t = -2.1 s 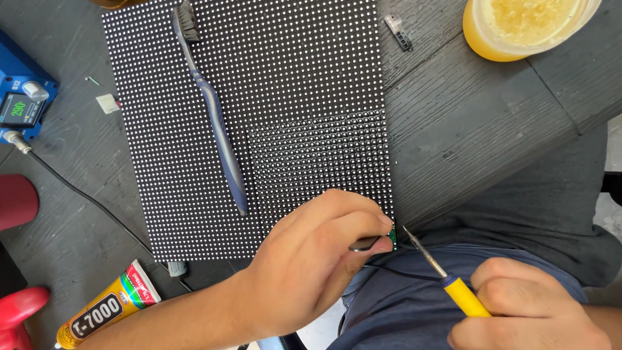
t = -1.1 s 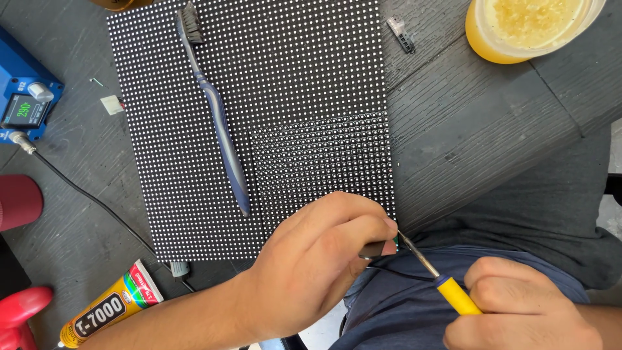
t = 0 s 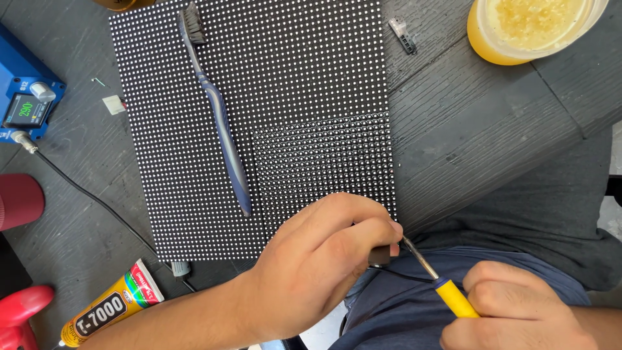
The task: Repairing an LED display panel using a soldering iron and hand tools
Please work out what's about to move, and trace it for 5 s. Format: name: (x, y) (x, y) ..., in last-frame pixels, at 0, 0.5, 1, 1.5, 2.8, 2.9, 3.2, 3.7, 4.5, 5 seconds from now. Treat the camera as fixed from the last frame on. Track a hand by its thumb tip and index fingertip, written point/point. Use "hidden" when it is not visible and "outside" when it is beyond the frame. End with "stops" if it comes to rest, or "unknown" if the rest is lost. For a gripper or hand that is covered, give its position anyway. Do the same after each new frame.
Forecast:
yellow and blue soldering iron: (456, 298) (455, 301) (456, 301) (456, 300) (456, 300) (458, 300) (458, 303) (512, 279) (486, 238) (480, 255)
black curved tweezers: (380, 254) (382, 255) (383, 255) (384, 255) (385, 254) (386, 255) (388, 254) (386, 253) (100, 242) (118, 252)
black square LED display panel: (259, 122) (259, 122) (259, 122) (259, 122) (259, 122) (259, 122) (259, 122) (259, 122) (259, 122) (239, 155)
left hand: (372, 241)/(396, 233) (375, 241)/(399, 232) (378, 243)/(401, 232) (378, 242)/(401, 233) (377, 244)/(401, 233) (375, 244)/(403, 233) (375, 242)/(403, 234) (381, 253)/(398, 236) (166, 253)/(129, 227) (215, 286)/(140, 243)
right hand: (465, 344)/outside (463, 347)/outside (464, 346)/outside (465, 346)/outside (466, 347)/outside (466, 346)/outside (469, 346)/outside outside/(487, 322) (391, 267)/(412, 239) (403, 275)/(418, 243)

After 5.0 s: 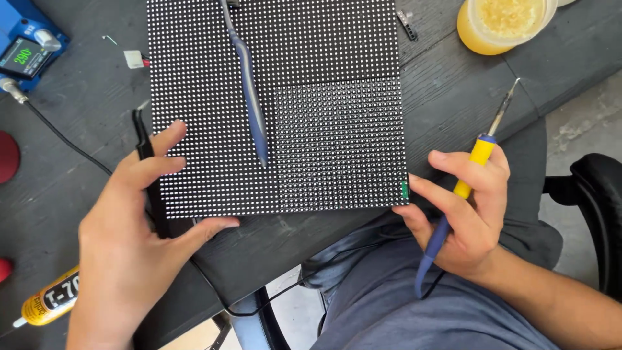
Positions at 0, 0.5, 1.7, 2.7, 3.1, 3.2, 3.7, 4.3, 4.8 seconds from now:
yellow and blue soldering iron: (466, 184) (502, 164) (515, 147) (482, 183) (494, 171) (502, 168) (489, 152) stops
black curved tweezers: (150, 171) (68, 173) (43, 180) (160, 175) (146, 164) (140, 157) (134, 146) (149, 159) (148, 165)
black square LED display panel: (277, 88) (263, 60) (250, 48) (280, 84) (283, 78) (283, 79) (283, 79) (286, 73) (289, 74)
left hand: (233, 220)/(173, 164) (197, 221)/(99, 165) (181, 203)/(72, 150) (241, 219)/(174, 169) (240, 218)/(165, 164) (234, 211)/(165, 161) (227, 201)/(161, 144) (222, 220)/(171, 153) (208, 219)/(175, 167)
right hand: (403, 209)/(415, 182) (437, 203)/(454, 160) (447, 191)/(473, 135) (418, 208)/(425, 176) (433, 199)/(434, 176) (441, 198)/(440, 175) (420, 197)/(434, 159) (414, 186)/(432, 165) (419, 188)/(426, 169)

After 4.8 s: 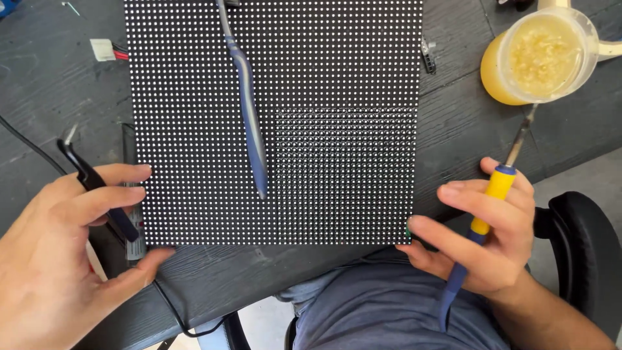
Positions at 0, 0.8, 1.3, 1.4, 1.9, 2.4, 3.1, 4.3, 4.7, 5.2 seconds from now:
yellow and blue soldering iron: (483, 221) (483, 280) (468, 302) (466, 302) (465, 293) (468, 293) (463, 292) stops
black curved tweezers: (94, 186) (208, 324) (394, 227) (399, 234) (405, 243) (406, 243) (408, 243) (412, 243) stops
black square LED display panel: (276, 109) (286, 126) stops
left hand: (166, 247)/(128, 192) (245, 334)/(279, 290) (427, 251)/(419, 228) (428, 252)/(421, 232) (429, 243)/(425, 234) (430, 240)/(425, 234) (429, 242)/(425, 235) (434, 247)/(426, 237) (433, 246)/(428, 239) (432, 249)/(427, 242)
right hand: (406, 243)/(417, 225) outside/(475, 325) outside outside outside (485, 346)/outside (477, 344)/outside stops

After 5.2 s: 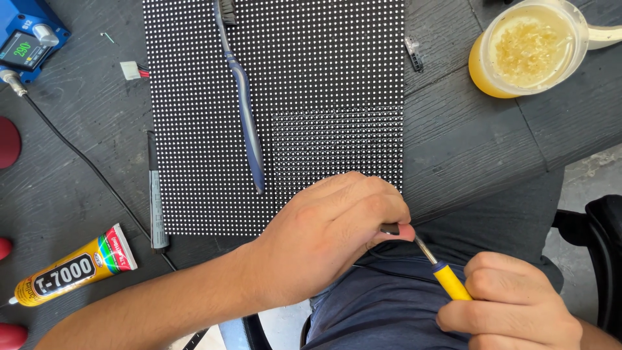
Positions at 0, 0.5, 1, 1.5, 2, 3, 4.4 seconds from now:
yellow and blue soldering iron: (454, 285) (453, 285) (453, 286) (453, 286) (453, 287) (453, 287) (498, 278)
black curved tweezers: (391, 228) (390, 229) (391, 229) (391, 228) (391, 229) (391, 229) (358, 187)
left hand: (404, 232)/(404, 228) (401, 235)/(404, 228) (405, 233)/(404, 228) (402, 233)/(404, 227) (406, 234)/(404, 228) (404, 233)/(402, 227) (385, 210)/(388, 201)
right hand: (463, 332)/(496, 343) (463, 331)/(497, 345) (466, 334)/(496, 347) (465, 334)/(496, 346) (465, 334)/(493, 345) (466, 335)/(498, 348) (479, 322)/(507, 336)

